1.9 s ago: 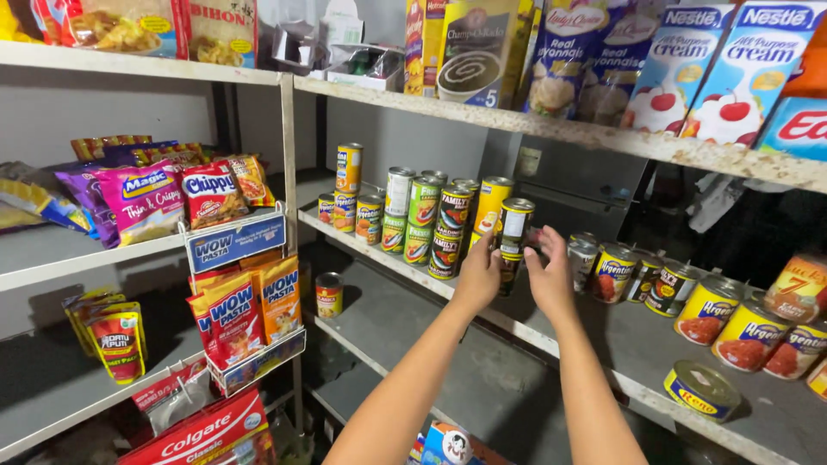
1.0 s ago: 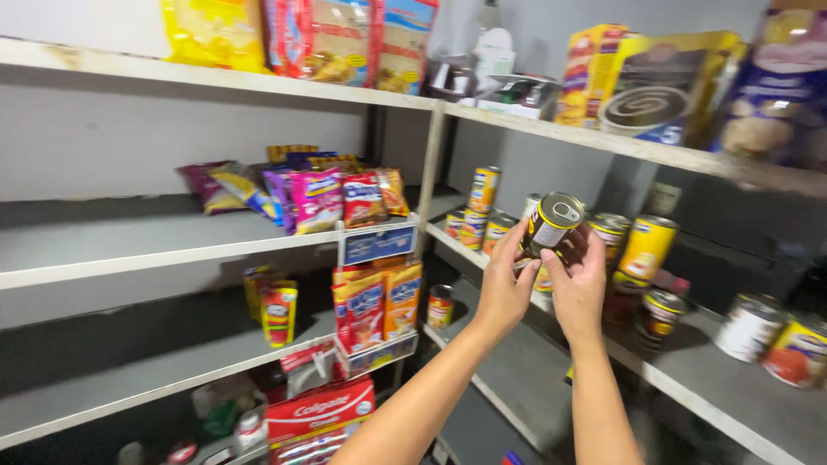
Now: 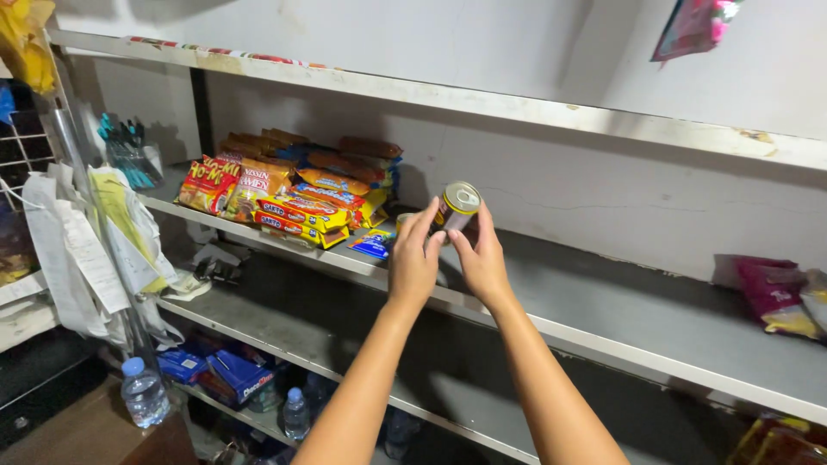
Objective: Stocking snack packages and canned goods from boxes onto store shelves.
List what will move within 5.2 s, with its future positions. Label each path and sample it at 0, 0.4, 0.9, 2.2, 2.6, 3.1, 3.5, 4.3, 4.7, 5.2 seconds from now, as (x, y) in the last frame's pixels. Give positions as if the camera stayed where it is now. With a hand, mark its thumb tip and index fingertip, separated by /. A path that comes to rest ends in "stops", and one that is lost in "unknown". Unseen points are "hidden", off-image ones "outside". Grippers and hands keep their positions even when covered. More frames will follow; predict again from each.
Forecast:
black sardine can with yellow rim: (456, 209) (411, 190) (413, 190) hidden hidden hidden hidden (413, 204) stops
black Family's sardine can: hidden hidden hidden hidden hidden hidden hidden (524, 292) (455, 262) (448, 263)
left hand: (443, 236)/(435, 200) (405, 212)/(394, 182) (406, 217)/(393, 198) unknown
right hand: (454, 234)/(476, 196) (416, 204)/(428, 177) (419, 222)/(426, 199) unknown

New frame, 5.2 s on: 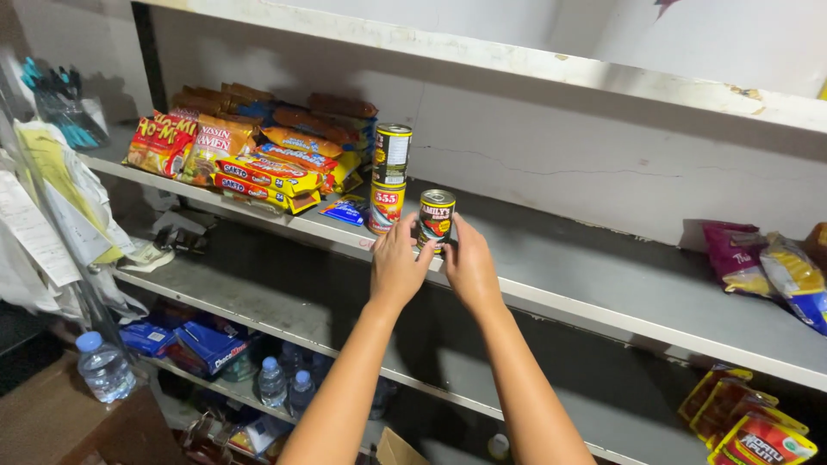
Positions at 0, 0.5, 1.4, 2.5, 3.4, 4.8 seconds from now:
black Family's sardine can: hidden hidden hidden outside (466, 179) (451, 177)
left hand: (434, 244)/(414, 213) (691, 381)/(690, 344) unknown
right hand: (447, 248)/(456, 215) (692, 406)/(713, 361) unknown

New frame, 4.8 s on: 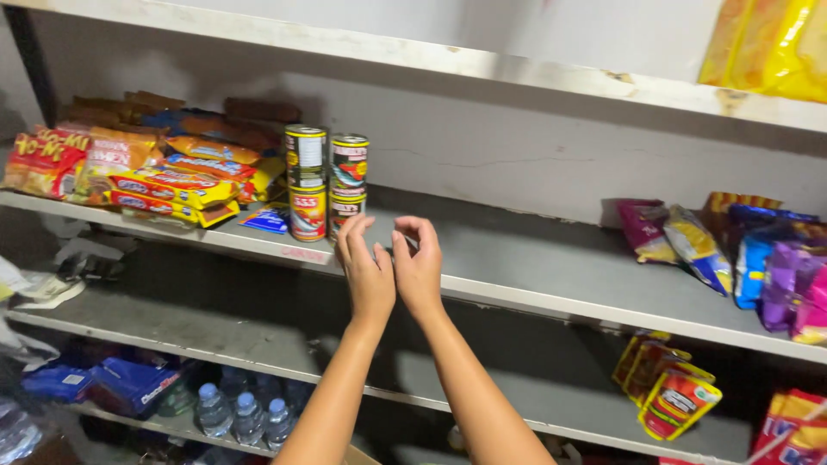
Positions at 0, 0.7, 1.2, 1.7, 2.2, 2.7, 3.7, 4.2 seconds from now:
black Family's sardine can: outside outside outside outside outside (606, 340) (375, 234) (376, 247)
left hand: (381, 247)/(370, 220) outside outside outside outside (572, 369)/(566, 312) (366, 264)/(359, 257) (370, 278)/(367, 260)
right hand: (397, 239)/(401, 228) outside unknown

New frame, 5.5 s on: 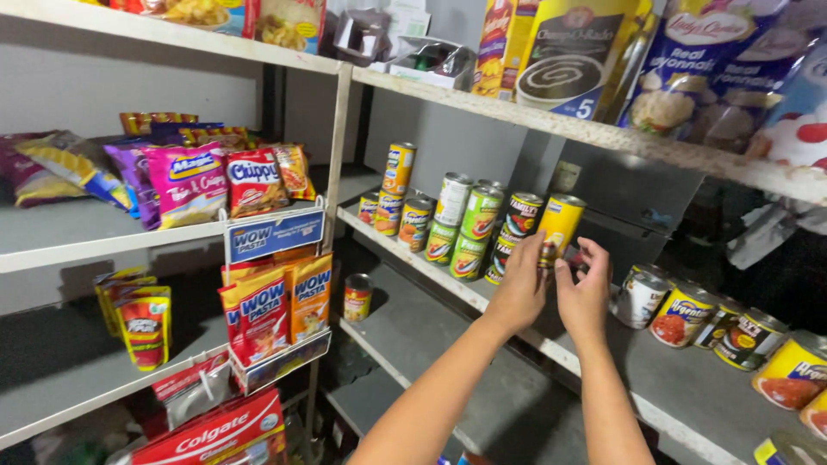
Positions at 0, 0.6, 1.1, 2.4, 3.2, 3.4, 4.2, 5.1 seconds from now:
tall yellow can: (557, 229) (563, 227) (407, 212) hidden hidden outside stops
Argentina corned beef can: (538, 278) (538, 278) (538, 278) (538, 278) (538, 278) (538, 278) (538, 278) (557, 281)
left hand: (540, 272)/(538, 234) (542, 261)/(538, 226) (381, 253)/(375, 206) unknown
right hand: (557, 263)/(579, 242) (558, 252)/(583, 227) (398, 248)/(430, 220) outside outside outside (46, 424)/(36, 397) (563, 306)/(585, 270)

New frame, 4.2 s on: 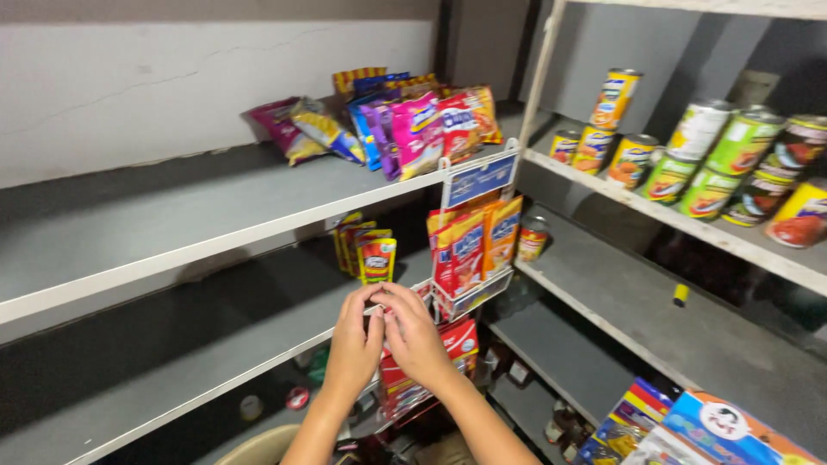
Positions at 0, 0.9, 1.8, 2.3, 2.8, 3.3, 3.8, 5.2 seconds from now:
Argentina corned beef can: (801, 216) outside outside (818, 224) (365, 279) outside outside outside
left hand: (379, 312)/(377, 288) outside outside (612, 301)/(611, 269) (356, 328)/(337, 266) outside outside (312, 295)/(297, 273)
right hand: (388, 319)/(379, 298) outside outside (795, 234)/outside (351, 310)/(374, 251) outside outside (303, 298)/(294, 271)

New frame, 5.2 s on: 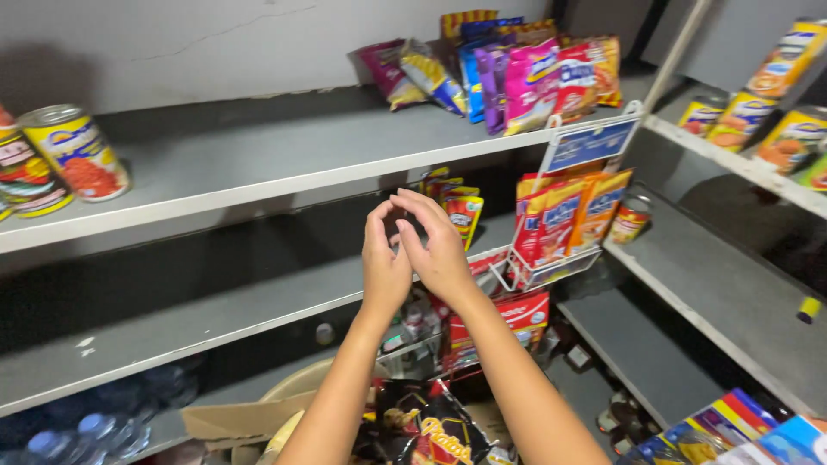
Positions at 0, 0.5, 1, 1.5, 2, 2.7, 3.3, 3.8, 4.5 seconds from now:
black Family's sardine can: outside outside outside outside (715, 123) (88, 119) outside outside outside
left hand: (409, 225)/(396, 202) (784, 214)/(786, 190) outside outside (693, 162)/(681, 112) (92, 174)/(43, 120) (65, 167)/outside (61, 171)/outside (213, 189)/(205, 156)
right hand: (403, 225)/(398, 198) (785, 205)/(790, 184) outside outside (686, 148)/(703, 115) (129, 148)/(147, 102) (68, 125)/(84, 93) (64, 137)/(81, 102) (239, 177)/(230, 150)

